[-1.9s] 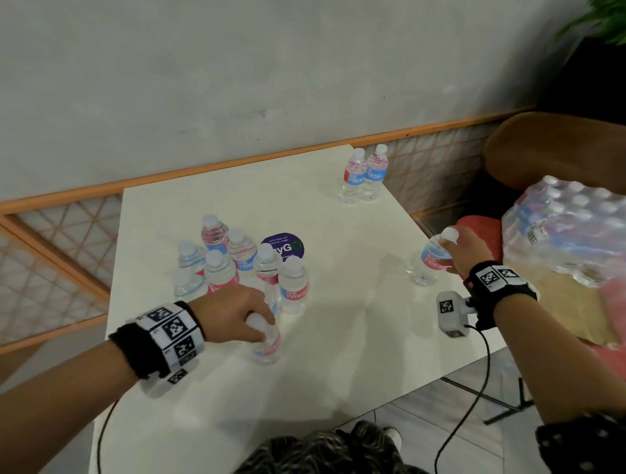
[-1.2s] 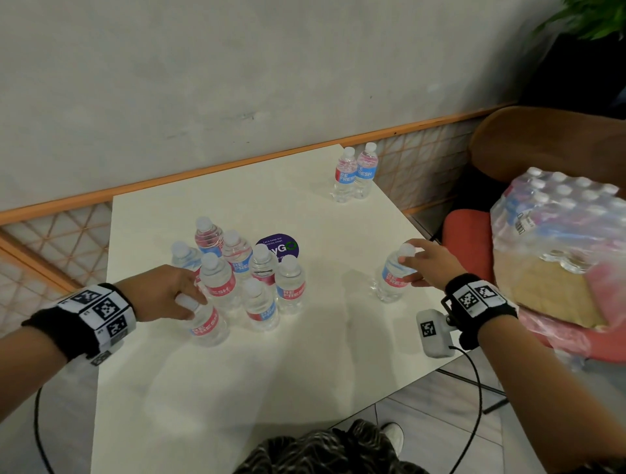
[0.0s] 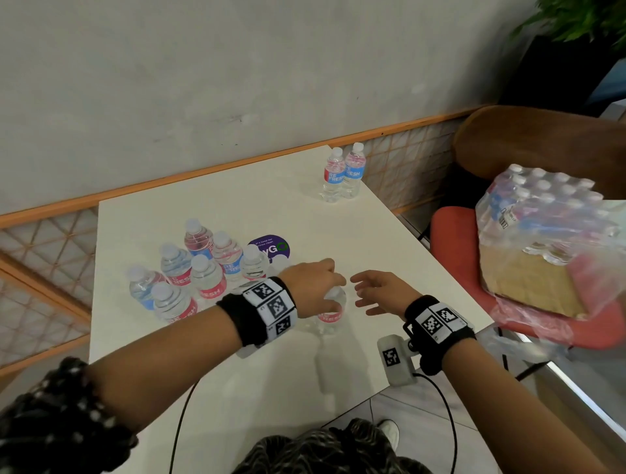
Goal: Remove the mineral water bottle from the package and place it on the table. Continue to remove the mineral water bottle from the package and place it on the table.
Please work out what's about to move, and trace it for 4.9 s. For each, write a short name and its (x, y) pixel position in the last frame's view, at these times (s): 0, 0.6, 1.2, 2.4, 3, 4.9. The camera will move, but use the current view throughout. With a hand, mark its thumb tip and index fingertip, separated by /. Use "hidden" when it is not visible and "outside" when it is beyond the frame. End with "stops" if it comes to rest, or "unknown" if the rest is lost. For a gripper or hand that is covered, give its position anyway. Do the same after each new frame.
plastic-wrapped pack of water bottles: (543, 242) (543, 242) (543, 242) (543, 242) (548, 229) (553, 228)
small water bottle: (331, 310) (229, 339) (210, 318) hidden hidden hidden
left hand: (339, 304)/(341, 285) (226, 333)/(221, 330) (205, 307)/(206, 290) (544, 247)/(531, 208) (523, 220)/(532, 222) (553, 246)/(534, 244)
right hand: (361, 292)/(350, 283) (370, 301)/(364, 290) (307, 296)/(305, 262) (537, 246)/(542, 253) (538, 231)/(533, 225) (541, 231)/(535, 232)

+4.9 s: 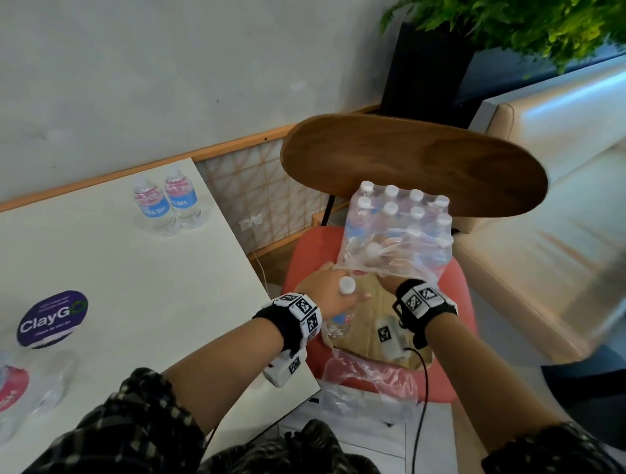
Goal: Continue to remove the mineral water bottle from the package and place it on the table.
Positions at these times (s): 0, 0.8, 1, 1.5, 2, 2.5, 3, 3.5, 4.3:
plastic-wrapped pack of water bottles: (391, 264) (386, 277) (386, 277) (386, 277) (392, 268) (394, 264) (399, 264) (398, 264) (393, 272)
small water bottle: (341, 311) (240, 294) (215, 307) (219, 303) (222, 299) stops
small water bottle: hidden (280, 329) (243, 331) (234, 329) (225, 327) stops
small water bottle: hidden hidden hidden hidden hidden (365, 315) (366, 306) (365, 305) (317, 311)
left hand: (372, 296)/(354, 293) (262, 275)/(246, 278) (241, 290)/(239, 284) (325, 277)/(325, 275) (368, 292)/(374, 256) (381, 298)/(382, 269) (386, 305)/(378, 278) (382, 301)/(372, 275) (330, 294)/(306, 278)
right hand: (377, 269)/(376, 268) (262, 338)/(267, 314) (217, 345)/(222, 314) (343, 319)/(346, 310) (391, 271)/(391, 266) (382, 282)/(390, 266) (429, 255)/(428, 244) (401, 270)/(430, 233) (340, 332)/(352, 315)

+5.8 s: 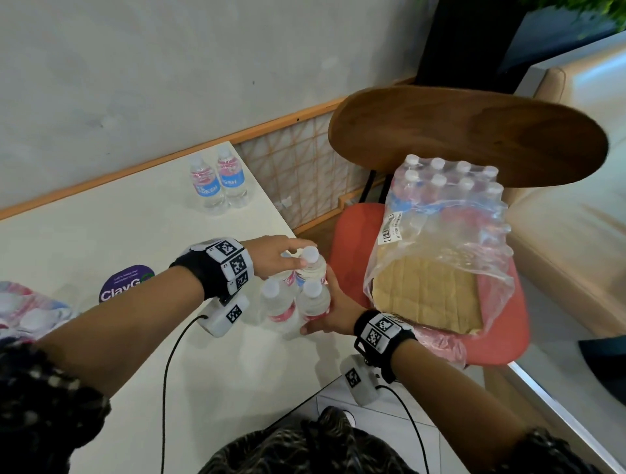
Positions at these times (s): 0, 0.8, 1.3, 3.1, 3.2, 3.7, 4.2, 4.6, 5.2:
plastic-wrapped pack of water bottles: (442, 244) (442, 244) (446, 231) (440, 234) (444, 233) (439, 250) stops
small water bottle: (278, 303) (278, 303) (278, 303) (278, 303) (278, 303) (278, 303) (270, 301) (263, 299) (208, 313)
small water bottle: (311, 267) (297, 266) (288, 265) stops
small water bottle: (313, 302) hidden hidden hidden hidden hidden (279, 304) (276, 303) (228, 299)
small water bottle: hidden hidden hidden (400, 273) (399, 282) (327, 335) (256, 346) (233, 350) (187, 363)
small water bottle: hidden hidden hidden hidden hidden (364, 312) (296, 337) (296, 333) (225, 344)
left hand: (309, 261)/(317, 246) (388, 266)/(392, 263) (399, 239)/(422, 204) (424, 271)/(403, 255) (425, 281)/(407, 263) (343, 345)/(323, 325) (258, 358)/(253, 331) (240, 359)/(234, 338) (182, 371)/(172, 340)
right hand: (303, 329)/(318, 260) (402, 298)/(398, 291) (438, 225)/(440, 215) (425, 243)/(426, 233) (428, 247)/(429, 246) (357, 303)/(361, 284) (299, 317)/(311, 298) (293, 286)/(287, 303) (232, 296)/(239, 300)

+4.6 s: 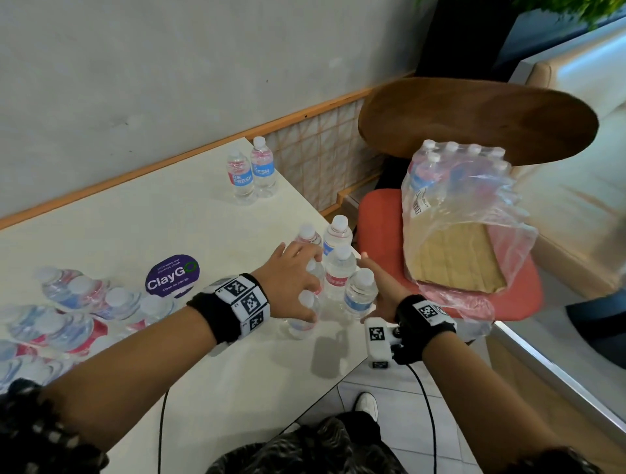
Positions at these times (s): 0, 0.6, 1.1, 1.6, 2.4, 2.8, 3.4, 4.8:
plastic-wrapped pack of water bottles: (462, 223) (462, 223) (462, 223) (462, 223) (462, 223) (463, 211) (455, 207) (456, 209)
small water bottle: (308, 239) (308, 239) (303, 242) (274, 251) (258, 256) (251, 259) stops
small water bottle: (313, 274) (268, 287) (255, 286) stops
small water bottle: (337, 236) (337, 236) (337, 236) (303, 248) (299, 246) stops
small water bottle: (339, 269) (292, 270) (285, 275) stops
small water bottle: (303, 315) (259, 332) (247, 327) stops
small water bottle: (359, 294) (288, 314) (280, 311) stops
left hand: (318, 317)/(306, 302) (266, 333)/(251, 307) (304, 237)/(310, 211) (276, 240)/(279, 234) (416, 236)/(418, 232) (437, 210)/(448, 200) (431, 215)/(436, 218) (435, 236)/(439, 218)
right hand: (355, 252)/(340, 273) (300, 265)/(294, 274) (340, 241)/(358, 229) (306, 247)/(311, 244) (433, 267)/(428, 271) (454, 222)/(452, 217) (446, 201)/(448, 187) (480, 232)/(479, 212)

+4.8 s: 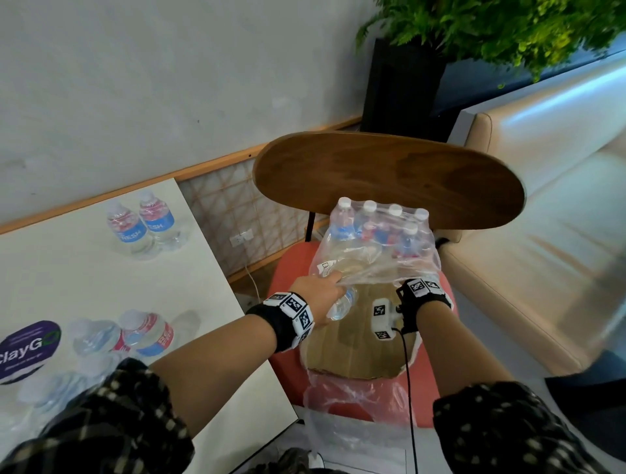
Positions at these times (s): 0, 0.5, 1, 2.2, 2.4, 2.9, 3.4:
plastic-wrapped pack of water bottles: (372, 279) (372, 280) (377, 292) stops
small water bottle: (147, 333) (147, 333) (147, 333) (142, 347) (141, 350) (111, 349) hidden
small water bottle: (340, 303) (334, 302) (289, 355) (101, 423) stops
small water bottle: hidden (370, 304) (336, 319) (193, 394) (187, 397) (132, 415) (137, 415)
left hand: (327, 319)/(339, 295) (331, 320)/(335, 291) (317, 340)/(289, 328) (142, 360)/(171, 324) (123, 342)/(156, 331) (87, 334)/(131, 328) (170, 339)/(198, 323)
right hand: (389, 313)/(396, 285) (367, 325)/(378, 301) (316, 327)/(325, 315) (146, 433)/(188, 379) (149, 432)/(176, 385) (74, 461)/(129, 397) (204, 389)/(222, 360)

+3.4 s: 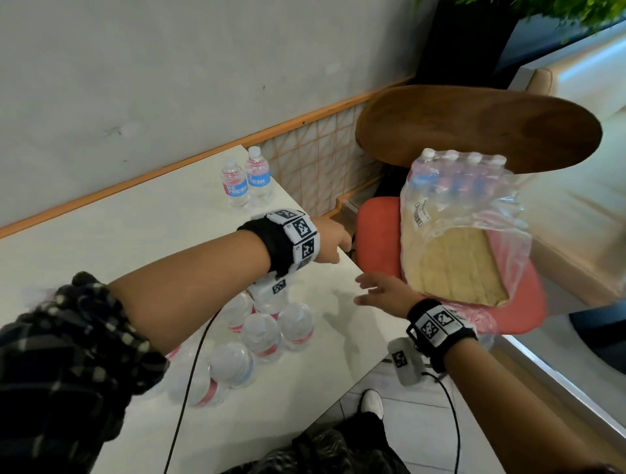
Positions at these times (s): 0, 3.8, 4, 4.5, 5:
plastic-wrapped pack of water bottles: (462, 233) (465, 232) (469, 234) (488, 230) (488, 230)
small water bottle: hidden (435, 238) (437, 242) (438, 263) (344, 258)
small water bottle: hidden (456, 208) (456, 219) (457, 258) (363, 298)
left hand: (340, 254)/(350, 245) (447, 242)/(447, 226) (455, 238)/(437, 227) (449, 245)/(434, 229) (355, 252)/(348, 233)
right hand: (353, 301)/(355, 283) (453, 224)/(453, 210) (450, 230)/(450, 234) (452, 252)/(447, 234) (362, 301)/(352, 282)

